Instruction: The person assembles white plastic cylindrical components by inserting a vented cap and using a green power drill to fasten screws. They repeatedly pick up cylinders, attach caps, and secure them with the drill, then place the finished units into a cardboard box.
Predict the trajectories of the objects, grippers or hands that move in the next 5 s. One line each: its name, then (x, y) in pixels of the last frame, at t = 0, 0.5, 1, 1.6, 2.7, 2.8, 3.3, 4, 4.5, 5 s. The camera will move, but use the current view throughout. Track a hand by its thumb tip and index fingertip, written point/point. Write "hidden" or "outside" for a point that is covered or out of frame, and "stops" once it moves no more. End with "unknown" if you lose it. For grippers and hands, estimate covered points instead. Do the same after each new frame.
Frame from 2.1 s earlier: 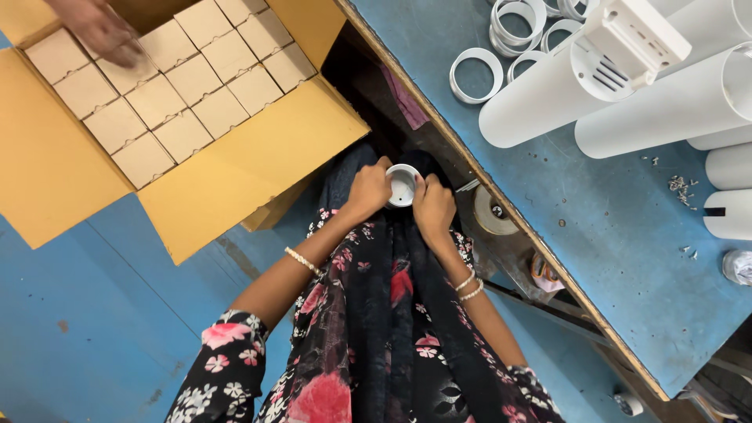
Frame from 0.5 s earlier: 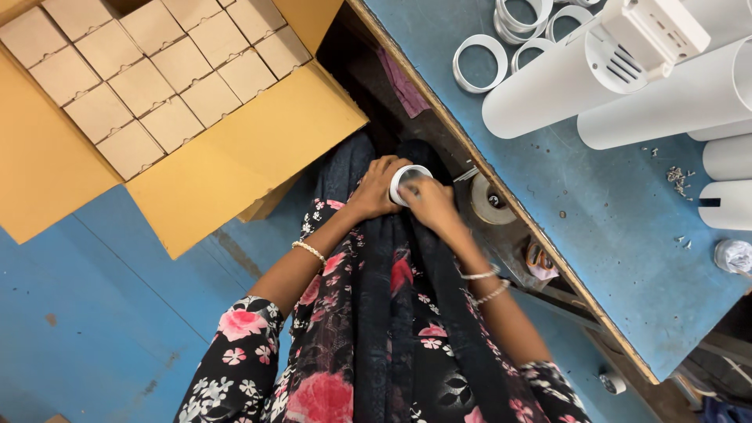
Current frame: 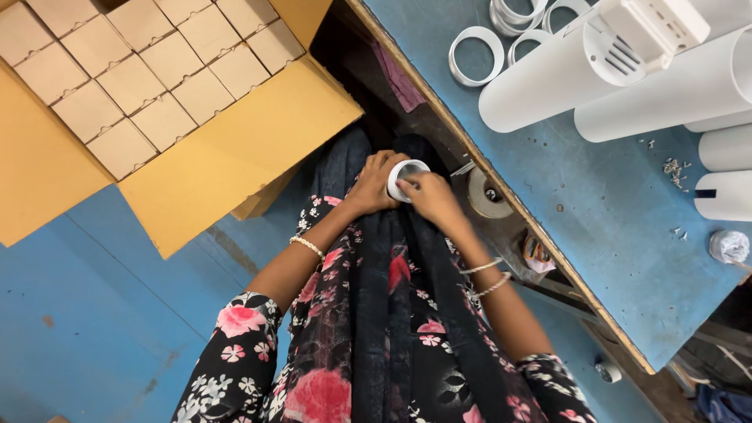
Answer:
right hand: (402, 187)/(406, 187) (397, 188)/(402, 187) (395, 189)/(400, 186) (389, 177)/(392, 176) (391, 187)/(420, 156) (394, 191)/(414, 156) (395, 196)/(413, 156) (398, 195)/(389, 176) (399, 195)/(397, 161) (402, 199)/(399, 166)

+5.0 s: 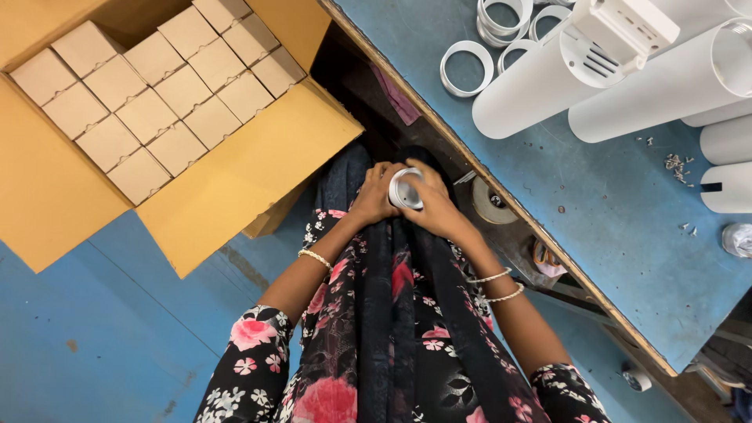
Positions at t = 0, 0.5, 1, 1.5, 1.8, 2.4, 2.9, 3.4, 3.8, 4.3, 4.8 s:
open white cylinder housing: (405, 193) (406, 193) (406, 190) (409, 188) (409, 187) (397, 175) (420, 215) (628, 171) (618, 113) (597, 71) (666, 58)
white plastic ring: (407, 188) (407, 188) (405, 188) (423, 111) (439, 72) (443, 12) stops
white cylinder with vented cap and adapter: (562, 74) (562, 74) (562, 74) (562, 74) (562, 74) (562, 74) (562, 74) (562, 74) (562, 74) (562, 74) (560, 95)
left hand: (401, 212)/(403, 167) (399, 214)/(404, 169) (398, 214)/(403, 168) (398, 213)/(403, 166) (398, 212)/(403, 167) (401, 197)/(390, 157) (410, 249)/(398, 179) (609, 200)/(615, 127) (729, 394)/outside outside outside
right hand: (405, 209)/(400, 178) (410, 207)/(399, 186) (403, 207)/(411, 165) (410, 133)/(438, 80) (421, 91)/(447, 43) (428, 106)/(430, 94) (562, 251)/(568, 233) (559, 188)/(616, 169) (550, 139)/(636, 126) (560, 127)/(558, 130) (514, 139)/(609, 97)

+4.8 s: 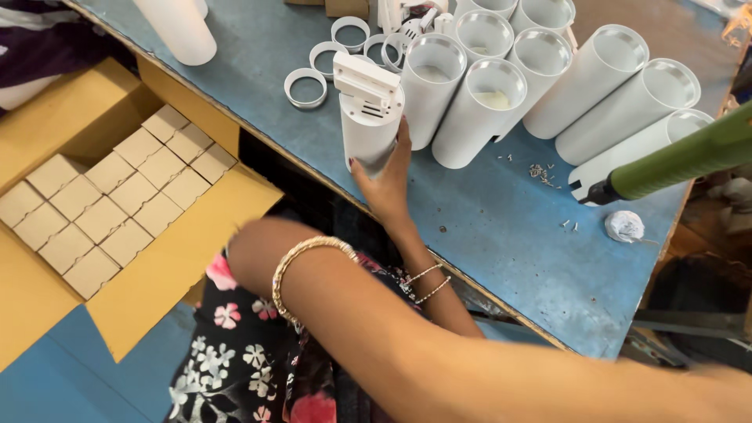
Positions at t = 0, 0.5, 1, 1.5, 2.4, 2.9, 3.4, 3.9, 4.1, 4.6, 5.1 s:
white cylinder with vented cap and adapter: (370, 120) (415, 175) (480, 192) (483, 186) (482, 199) stops
green electric screwdriver: (681, 159) (681, 159) (681, 159) (681, 159) (681, 159) (681, 159) (681, 159) (710, 164) (682, 155) (679, 147) (671, 148)
left hand: (663, 409)/(681, 410) (429, 208)/(370, 137) (472, 239)/(470, 159) (481, 253)/(477, 145) (488, 252)/(474, 149) (490, 242)/(488, 175) (490, 244)/(485, 187) (497, 251)/(488, 189) stops
right hand: (352, 159)/(405, 115) (388, 203)/(433, 174) (465, 250)/(520, 187) (473, 215)/(512, 155) (499, 149)/(521, 143) (511, 134)/(510, 140) (738, 221)/outside (702, 147)/(708, 141) (662, 143)/(667, 135) (659, 141)/(659, 133) (637, 150)/(647, 137)

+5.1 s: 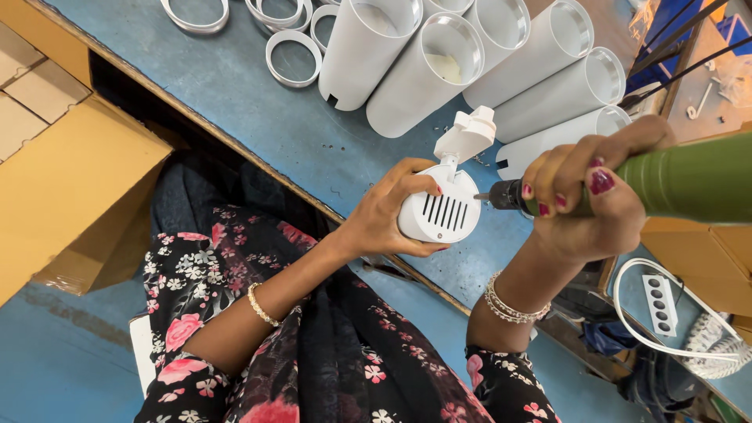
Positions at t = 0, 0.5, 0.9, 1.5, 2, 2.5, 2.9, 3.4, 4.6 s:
white cylinder with vented cap and adapter: (438, 204) (434, 217) (428, 231) (411, 240) stops
green electric screwdriver: (646, 186) (660, 159) (670, 160) (686, 192) (671, 246) (667, 237) (664, 240) (663, 237) (642, 237)
left hand: (444, 249)/(436, 188) (443, 251)/(437, 188) (441, 248)/(440, 185) (478, 202)/(460, 196) (487, 184)/(479, 177) (501, 213)/(475, 179) (470, 205)/(475, 199) (477, 192)/(494, 182) (491, 187)/(472, 194)
right hand: (602, 173)/(611, 160) (623, 155)/(621, 142) (623, 155)/(620, 144) (669, 180)/(663, 165) (643, 236)/(642, 216) (634, 232)/(632, 213) (637, 235)/(630, 221) (636, 228)/(629, 215) (609, 225)/(605, 212)

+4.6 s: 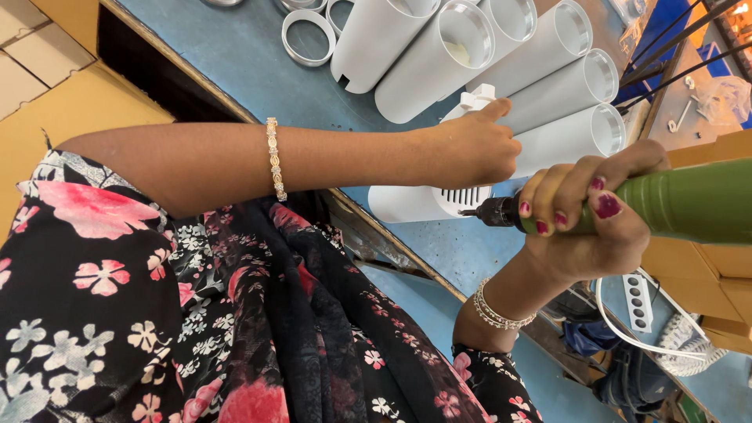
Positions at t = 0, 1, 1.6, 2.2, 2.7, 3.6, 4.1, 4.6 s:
green electric screwdriver: (640, 206) (638, 235) (637, 220) (641, 207) (640, 186) (645, 185) (619, 145) (607, 148)
left hand: (488, 166)/(468, 172) (427, 185)/(375, 186) (435, 194)/(444, 182) (463, 218)/(451, 213) (464, 218)/(447, 208) (467, 163)/(432, 167) (432, 187)/(384, 199) (439, 194)/(383, 195)
right hand: (611, 194)/(606, 184) (602, 218)/(608, 197) (620, 205)/(623, 186) (683, 198)/(669, 178) (678, 168)/(666, 161) (662, 167)/(654, 164) (598, 131)/(597, 117) (583, 119)/(583, 108)

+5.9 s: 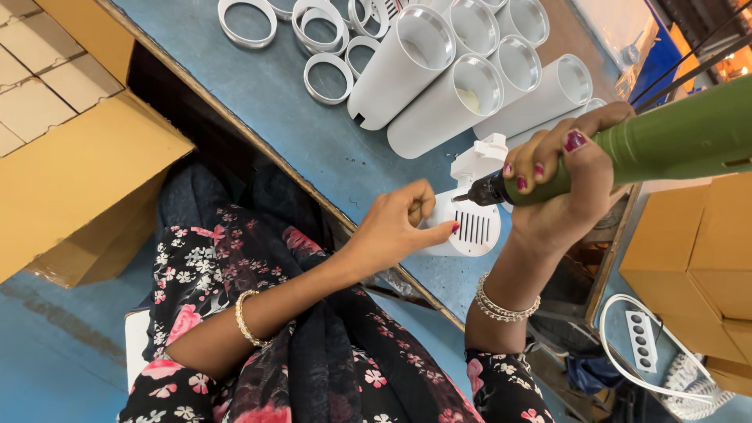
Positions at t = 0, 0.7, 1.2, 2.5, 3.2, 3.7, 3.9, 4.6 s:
green electric screwdriver: (623, 155) (650, 169) (720, 252) outside stops
left hand: (450, 228)/(415, 221) (453, 197)/(450, 190) (402, 138)/(388, 152) (477, 136)/(477, 149) (493, 137)/(500, 171) (475, 120)/(499, 162) (483, 129)/(499, 153) (510, 168)/(497, 174)
right hand: (580, 140)/(581, 138) (640, 134)/(639, 131) (670, 229)/(677, 222) (438, 221)/(439, 219) (437, 219)/(438, 216) (448, 227)/(452, 212) (391, 240)/(422, 213) (381, 238)/(403, 219)

